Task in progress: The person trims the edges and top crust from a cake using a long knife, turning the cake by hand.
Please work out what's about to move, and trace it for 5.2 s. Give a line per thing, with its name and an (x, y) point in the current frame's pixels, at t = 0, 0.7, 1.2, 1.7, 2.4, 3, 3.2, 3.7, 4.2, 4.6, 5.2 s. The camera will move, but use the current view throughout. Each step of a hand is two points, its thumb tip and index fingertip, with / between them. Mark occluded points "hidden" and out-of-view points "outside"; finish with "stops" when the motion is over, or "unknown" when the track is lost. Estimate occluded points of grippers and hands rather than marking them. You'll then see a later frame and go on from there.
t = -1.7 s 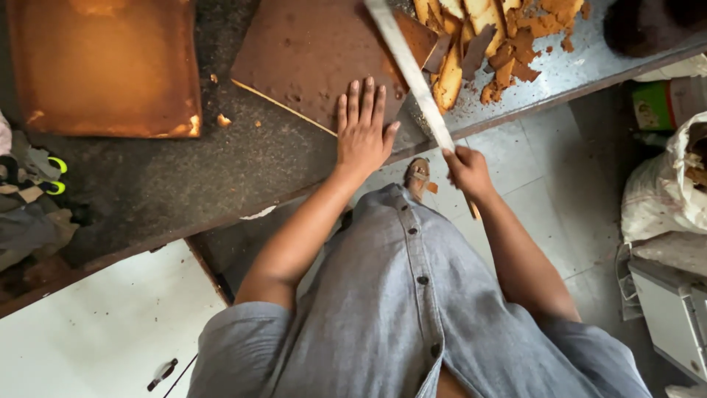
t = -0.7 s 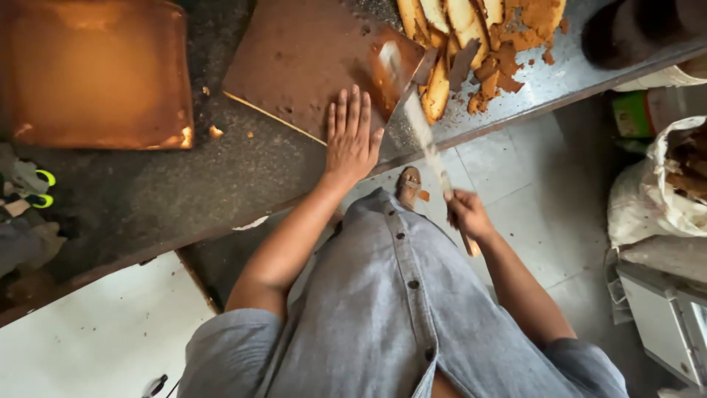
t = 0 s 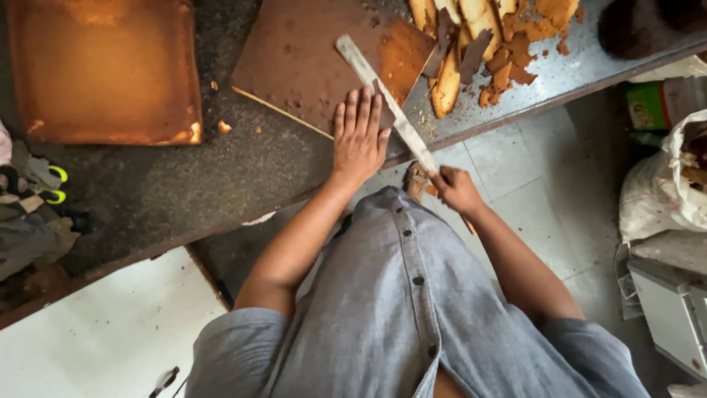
long knife with wooden handle: (407, 133) (426, 169) (419, 171) (419, 123) (410, 162) (420, 127) (412, 149) (407, 154) (405, 161) (386, 118) (390, 144)
left hand: (387, 132)/(374, 96) (383, 137)/(368, 102) (382, 138)/(366, 103) (380, 141)/(361, 109) (379, 142)/(362, 108) (376, 142)/(353, 110) (376, 143)/(353, 110) (377, 143)/(354, 110) (377, 145)/(356, 113) (370, 145)/(338, 118) (372, 146)/(341, 118)
right hand: (431, 175)/(440, 191) (446, 204)/(453, 218) (439, 200)/(448, 214) (438, 171)/(445, 188) (436, 196)/(448, 205) (443, 175)/(452, 189) (443, 186)/(456, 197) (436, 188)/(448, 195) (431, 191)/(446, 200) (422, 155)/(437, 164) (425, 177)/(439, 183)

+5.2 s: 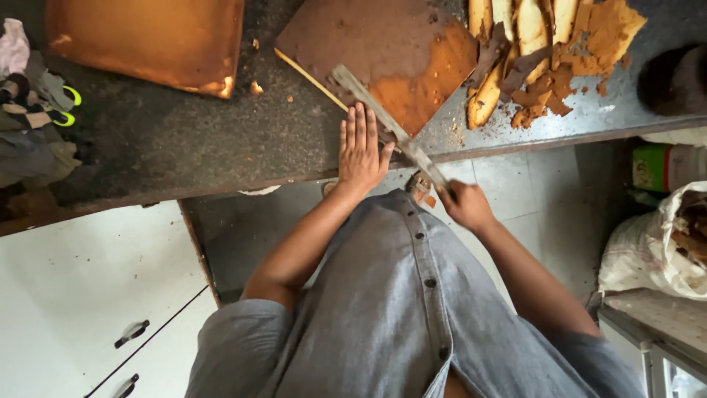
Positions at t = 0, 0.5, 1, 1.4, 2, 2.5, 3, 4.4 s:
long knife with wooden handle: (409, 147) (407, 156) (461, 69) outside (447, 69) (443, 91) (431, 89) (437, 87)
square cake slab with dark crust: (374, 49) (374, 49) (382, 46) (378, 42) (392, 46) stops
left hand: (393, 144)/(369, 110) (393, 145)/(372, 109) (326, 12)/outside (335, 115)/(303, 101) (416, 71)/(407, 28) (415, 70)/(410, 30) (417, 71)/(412, 33) (399, 83)/(374, 42)
right hand: (437, 187)/(448, 195) (432, 188)/(446, 197) (449, 130)/(453, 134) (489, 24)/(487, 21) (455, 121)/(460, 96) (450, 141)/(455, 119) (440, 132)/(443, 109) (446, 144)/(452, 122)

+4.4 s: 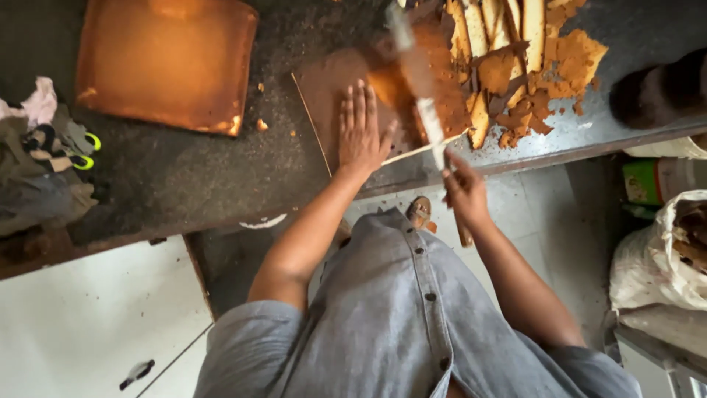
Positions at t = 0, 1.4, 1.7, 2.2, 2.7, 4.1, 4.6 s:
long knife with wooden handle: (431, 122) (407, 143) (393, 132) (396, 149) (453, 114) (464, 89) (442, 105)
square cake slab with dark crust: (380, 95) (380, 95) (380, 95) (380, 95) (380, 95) (365, 92) (364, 84)
left hand: (394, 121)/(368, 86) (382, 136)/(360, 103) (380, 133)/(359, 101) (378, 136)/(355, 106) (412, 125)/(389, 90) (330, 56)/(305, 41) (409, 87)/(390, 50)
right hand: (443, 174)/(447, 153) (432, 184)/(431, 164) (420, 171)/(416, 148) (422, 180)/(418, 160) (466, 170)/(471, 150) (474, 131)/(482, 118) (449, 147)/(455, 126)

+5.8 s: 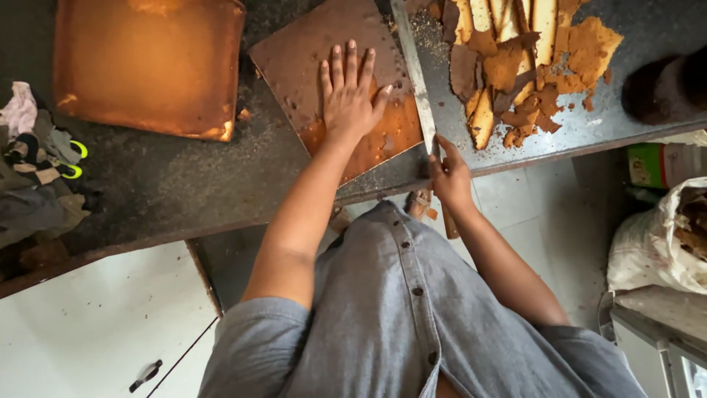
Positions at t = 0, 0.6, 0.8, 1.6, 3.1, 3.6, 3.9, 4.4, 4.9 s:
long knife with wooden handle: (424, 111) (421, 121) (420, 113) (434, 91) (414, 121) (400, 107) (421, 91) (396, 98) (390, 117)
left hand: (388, 87)/(369, 49) (388, 89)/(371, 52) (394, 89)/(376, 50) (379, 88)/(357, 52) (371, 102)/(346, 67) (381, 106)/(357, 72) (368, 110)/(346, 76) (368, 113)/(345, 78) (366, 116)/(343, 81)
right hand: (431, 158)/(438, 136) (427, 159)/(434, 137) (426, 156)/(432, 135) (428, 138)/(435, 115) (425, 156)/(429, 133) (415, 145)/(419, 126) (424, 145)/(428, 124) (411, 140)/(415, 120) (408, 148)/(411, 128)

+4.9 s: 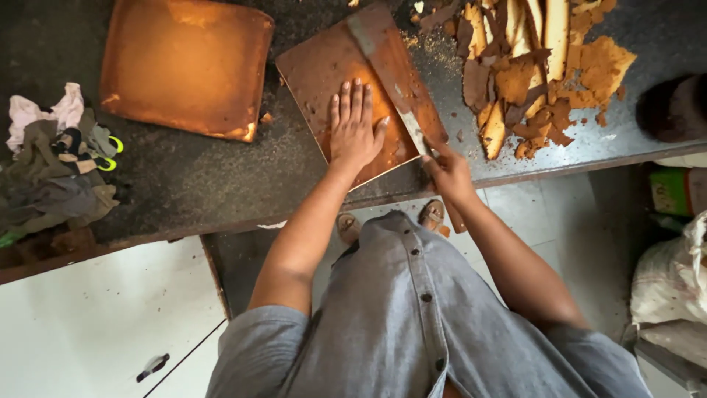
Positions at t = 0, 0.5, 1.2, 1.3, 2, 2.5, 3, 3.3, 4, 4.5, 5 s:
long knife with wooden handle: (409, 122) (408, 103) (449, 92) (469, 97) (488, 83) (483, 104) (454, 131) (458, 142) (437, 198) (428, 184) (401, 171)
square cake slab with dark crust: (361, 96) (361, 96) (361, 96) (373, 94) (353, 139) (378, 155) (410, 140) (426, 130) stops
left hand: (386, 120)/(365, 85) (385, 119)/(362, 83) (372, 100)/(340, 66) (349, 70)/(315, 38) (351, 166)/(320, 140) (420, 176)/(394, 134) (413, 165)/(393, 128) (417, 165)/(406, 128) (417, 172)/(405, 135) (400, 171)/(391, 135) (403, 169)/(395, 134)
right hand: (425, 154)/(429, 134) (424, 142)/(427, 122) (447, 143)/(445, 138) (465, 148)/(465, 153) (484, 121)/(488, 125) (489, 152)/(495, 158) (474, 169)/(477, 176) (464, 173)/(466, 181) (442, 221)/(444, 235) (434, 216)/(440, 230) (411, 202)/(415, 211)

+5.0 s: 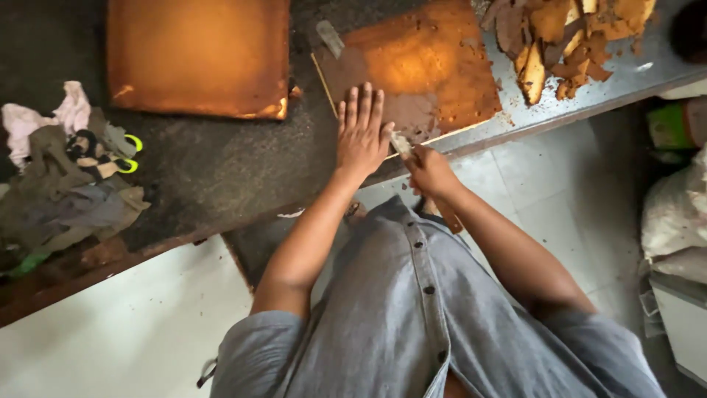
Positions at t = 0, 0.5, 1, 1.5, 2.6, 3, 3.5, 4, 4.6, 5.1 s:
long knife with wooden handle: (392, 129) (406, 154) (511, 52) (458, 83) (425, 104) (415, 102) (411, 118) (404, 138) (392, 143) (405, 158)
left hand: (391, 125)/(378, 90) (387, 125)/(375, 88) (388, 125)/(363, 89) (418, 93)/(402, 55) (415, 84)/(402, 48) (390, 100)/(368, 65) (389, 102)/(362, 68) (340, 114)/(331, 94) (342, 112)/(330, 94) (314, 115)/(317, 95)
right hand: (406, 159)/(412, 168) (419, 172)/(425, 181) (511, 81)/(510, 97) (463, 116)/(468, 132) (433, 133)/(441, 147) (425, 131)/(434, 144) (420, 144)/(430, 153) (413, 163)/(426, 176) (402, 167)/(410, 175) (430, 188)/(432, 194)

